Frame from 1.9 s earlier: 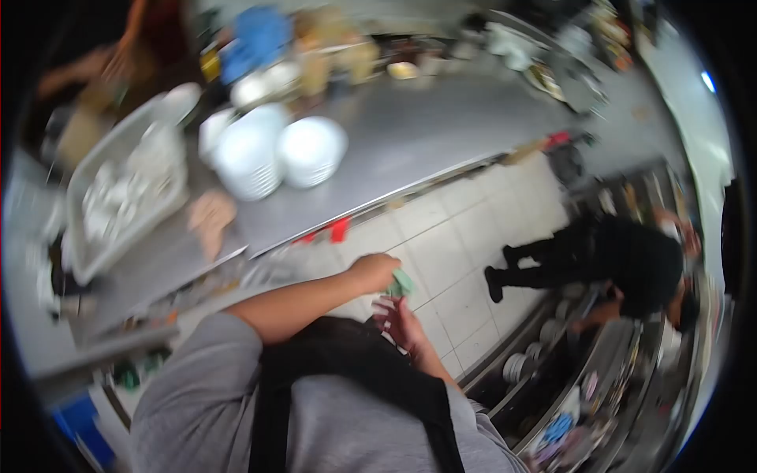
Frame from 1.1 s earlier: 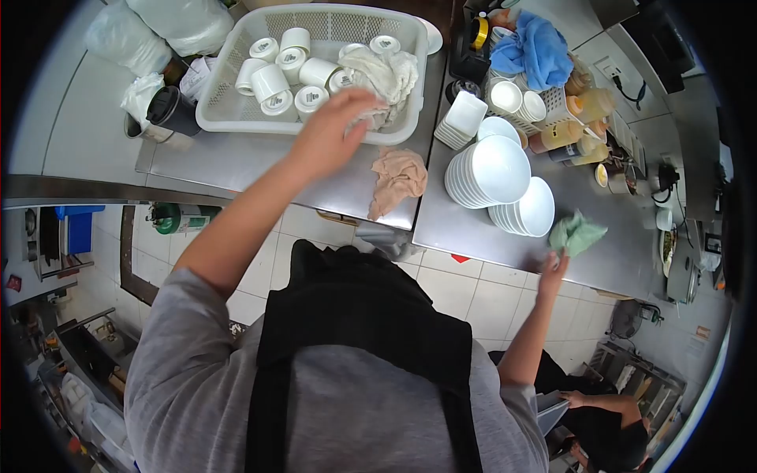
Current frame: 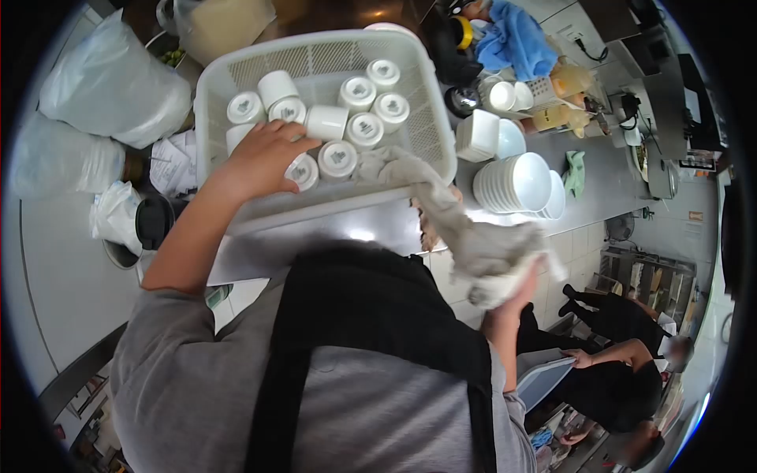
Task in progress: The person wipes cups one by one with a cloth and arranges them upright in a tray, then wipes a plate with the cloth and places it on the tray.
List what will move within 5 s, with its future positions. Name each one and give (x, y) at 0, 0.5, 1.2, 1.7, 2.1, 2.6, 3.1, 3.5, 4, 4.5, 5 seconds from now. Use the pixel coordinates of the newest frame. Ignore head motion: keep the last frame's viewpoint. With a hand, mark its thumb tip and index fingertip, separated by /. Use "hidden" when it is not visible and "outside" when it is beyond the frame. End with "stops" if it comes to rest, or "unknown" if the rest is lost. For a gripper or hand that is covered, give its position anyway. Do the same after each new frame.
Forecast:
white cloth: (485, 242) (475, 246) (422, 180) (418, 146) (414, 200) (411, 170) (407, 202) (393, 233) (410, 217) (409, 208) (434, 228)
white ceramic cup: (285, 159) (279, 160) (342, 185) (343, 198) (345, 188) (361, 197) (367, 185) (379, 192) (398, 195) (410, 194) (443, 187)
left hand: (294, 184)/(316, 144) (277, 179)/(307, 153) (338, 218)/(355, 150) (337, 239)/(369, 152) (325, 236)/(361, 136) (347, 171)/(383, 160) (364, 178)/(375, 147) (367, 220)/(374, 192) (383, 205)/(411, 187) (387, 196)/(404, 189) (405, 213)/(422, 202)
right hand: (521, 255)/(512, 233) (521, 251)/(497, 231) (445, 181)/(453, 161) (380, 234)/(362, 208) (419, 195)/(419, 170) (371, 233)/(363, 213) (366, 222)/(360, 194) (387, 216)/(389, 178) (420, 173)/(418, 187) (437, 171)/(425, 141) (479, 188)/(443, 163)

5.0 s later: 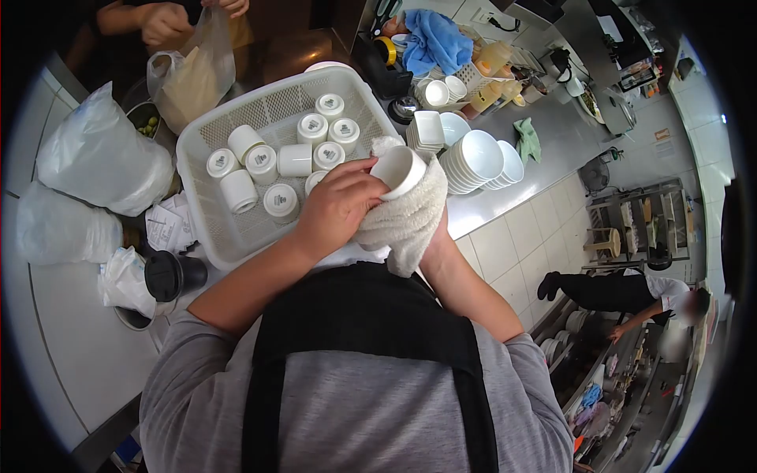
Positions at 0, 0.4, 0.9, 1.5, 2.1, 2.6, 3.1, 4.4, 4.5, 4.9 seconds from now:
white cloth: (408, 219) (391, 230) (410, 197) (395, 230) (392, 228) (367, 228) (389, 214) (385, 229) (378, 194) (343, 236)
white ceramic cup: (397, 173) (383, 180) (358, 193) (357, 238) (342, 236) stops
white ceramic cup: (280, 201) (280, 201) (280, 201) (280, 201) (281, 202) (321, 187) (344, 184) (372, 178) (352, 161) (355, 185)
left hand: (374, 202)/(384, 187) (362, 202)/(371, 186) (363, 217)/(352, 164) (363, 266)/(356, 221) (292, 238)/(292, 210) (312, 186)/(319, 167) (332, 169)/(342, 166) (379, 204)/(352, 154) (364, 188)/(338, 144) (341, 162)/(350, 164)
right hand: (429, 166)/(394, 157) (416, 179)/(389, 182) (384, 208)/(415, 176) (399, 211)/(391, 209) (397, 199)/(420, 166) (353, 194)/(353, 185) (352, 233)/(334, 202) (404, 153)/(383, 169) (396, 184)/(382, 162) (347, 225)/(344, 198)

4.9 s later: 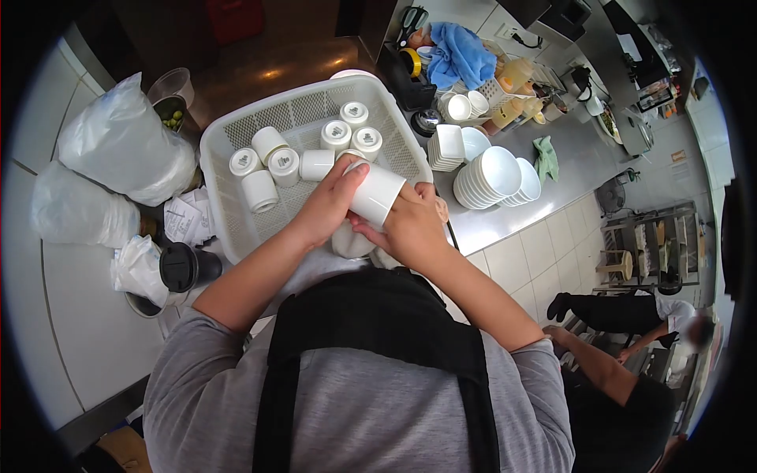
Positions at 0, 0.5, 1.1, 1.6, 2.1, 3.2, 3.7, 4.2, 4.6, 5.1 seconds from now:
white cloth: (361, 242) (400, 252) (395, 217) (394, 239) (390, 237) (407, 227) (417, 188) (403, 219) (403, 210) (408, 221)
white ceramic cup: (376, 194) (393, 203) (382, 180) (385, 189) (327, 271) (312, 254) stops
white ceramic cup: (317, 164) (317, 164) (317, 164) (317, 164) (317, 164) (306, 150) (375, 164) (399, 179) (378, 171) (379, 183)
left hand: (364, 170)/(373, 173) (373, 221)/(382, 171) (359, 175)/(376, 169) (379, 199)/(391, 186) (323, 301)/(320, 293) (300, 168)/(309, 134) (364, 190)/(372, 135) (382, 203)/(421, 164) (369, 161)/(378, 150) (362, 156)/(379, 159)
right hand: (365, 232)/(365, 206) (400, 218)/(393, 208) (412, 180)/(406, 157) (401, 176)/(392, 156) (388, 222)/(383, 193) (430, 233)/(443, 221) (424, 184)/(422, 164) (394, 220)/(384, 192) (395, 210)/(379, 186) (381, 219)/(376, 197)

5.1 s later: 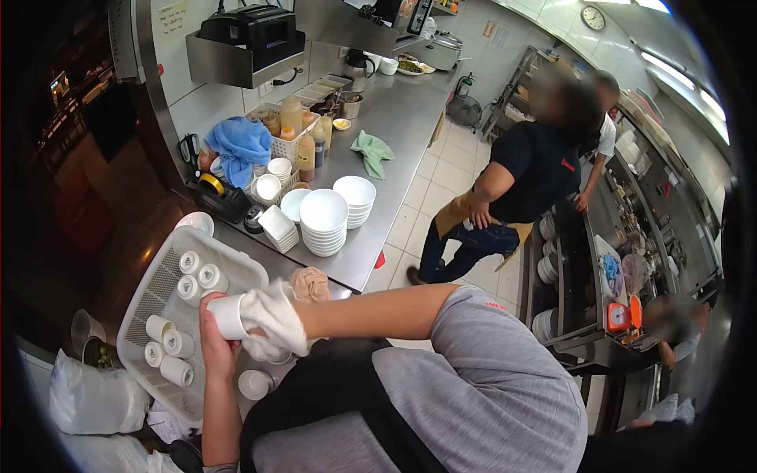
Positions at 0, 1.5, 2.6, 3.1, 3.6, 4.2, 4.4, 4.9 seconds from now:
white cloth: (274, 319) (249, 280) (301, 253) (287, 330) (308, 325) (263, 324) (259, 320) (264, 331)
white ceramic cup: (274, 349) (274, 349) (274, 349) (275, 348) (278, 325) (233, 302) (227, 298) (225, 315)
white ceramic cup: (229, 317) (223, 293) (266, 365) (239, 364) (221, 297) (228, 294) (230, 293) (235, 291)
left hand: (203, 311)/(221, 298) (230, 315)/(228, 312) (266, 385)/(263, 381) (230, 383)/(226, 378) (220, 314)/(215, 311) (244, 329)/(219, 274) (228, 329)/(206, 293) (205, 329)/(197, 307)
right hand: (256, 334)/(240, 323) (226, 267)/(221, 266) (309, 208)/(299, 207) (310, 343)/(280, 344) (307, 324)/(287, 313) (269, 304)/(240, 301) (259, 299)/(231, 295) (244, 311)/(229, 311)

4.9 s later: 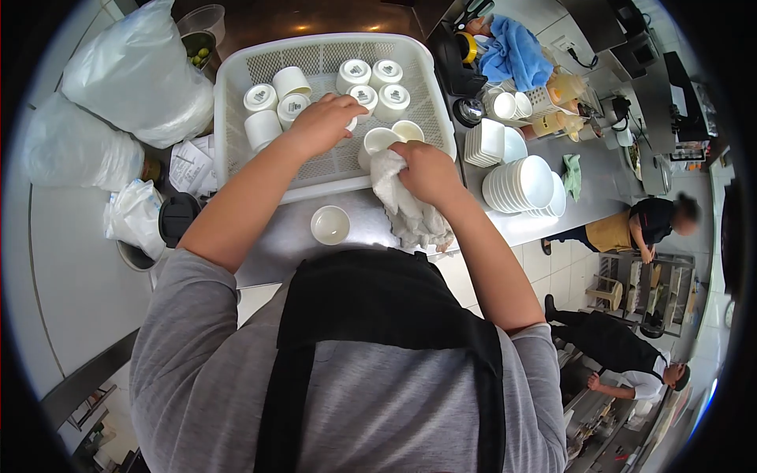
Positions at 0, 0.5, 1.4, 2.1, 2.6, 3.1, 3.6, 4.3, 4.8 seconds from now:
white cloth: (405, 201) (413, 212) (418, 212) (475, 214) (442, 208) (450, 209) (439, 229) (438, 193) (447, 225)
white ceramic cup: (330, 225) (330, 221) (335, 153) stops
white ceramic cup: (343, 122) (343, 122) (343, 119) (444, 174) (417, 183) (409, 190) (404, 206) (404, 183) (436, 205)
left hand: (346, 135)/(365, 112) (326, 241)/(355, 224) (350, 141)/(340, 100) (437, 209)/(444, 147) (413, 153)/(417, 182) (408, 154)/(413, 180) (416, 164)/(419, 194) (421, 187)/(426, 176) (424, 232)/(434, 229)
right hand: (410, 169)/(395, 151) (436, 215)/(426, 189) (435, 232)/(434, 207) (454, 210)/(468, 187) (425, 222)/(416, 198) (414, 222)/(412, 199) (427, 244)/(422, 216) (421, 219)/(422, 178) (456, 179)/(429, 187)

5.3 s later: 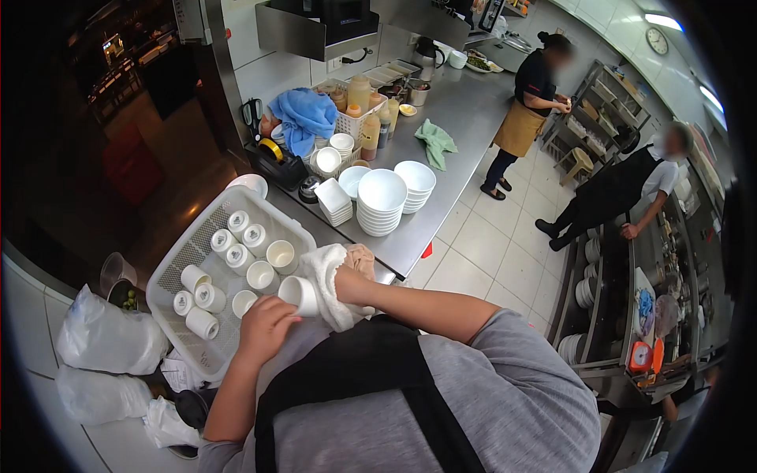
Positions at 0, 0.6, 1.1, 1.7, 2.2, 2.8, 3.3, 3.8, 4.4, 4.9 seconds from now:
white cloth: (329, 284) (345, 290) (346, 288) (345, 289) (345, 290) (299, 286) (327, 279) (310, 302) (313, 310) (314, 309)
white ceramic cup: (298, 296) (226, 317) (230, 325) stops
white ceramic cup: (202, 323) (202, 323) (202, 323) (202, 323) (204, 322) (281, 298) (288, 258) (274, 295) (277, 306) (280, 308)
left hand: (293, 317)/(293, 312) (229, 325)/(223, 322) (238, 338)/(236, 336) (210, 323)/(204, 293) (213, 330)/(195, 308) (287, 307)/(264, 272) (303, 311)/(295, 286) (277, 306)/(266, 275) (292, 323)/(274, 288) (296, 323)/(272, 290)
right hand: (324, 286)/(315, 277) (347, 281)/(341, 264) (348, 282)/(344, 263) (350, 283)/(346, 264) (350, 282)/(348, 261) (284, 285)/(283, 272) (315, 243)/(303, 249) (297, 302)/(296, 297) (296, 300)/(283, 298) (305, 311)/(291, 301)

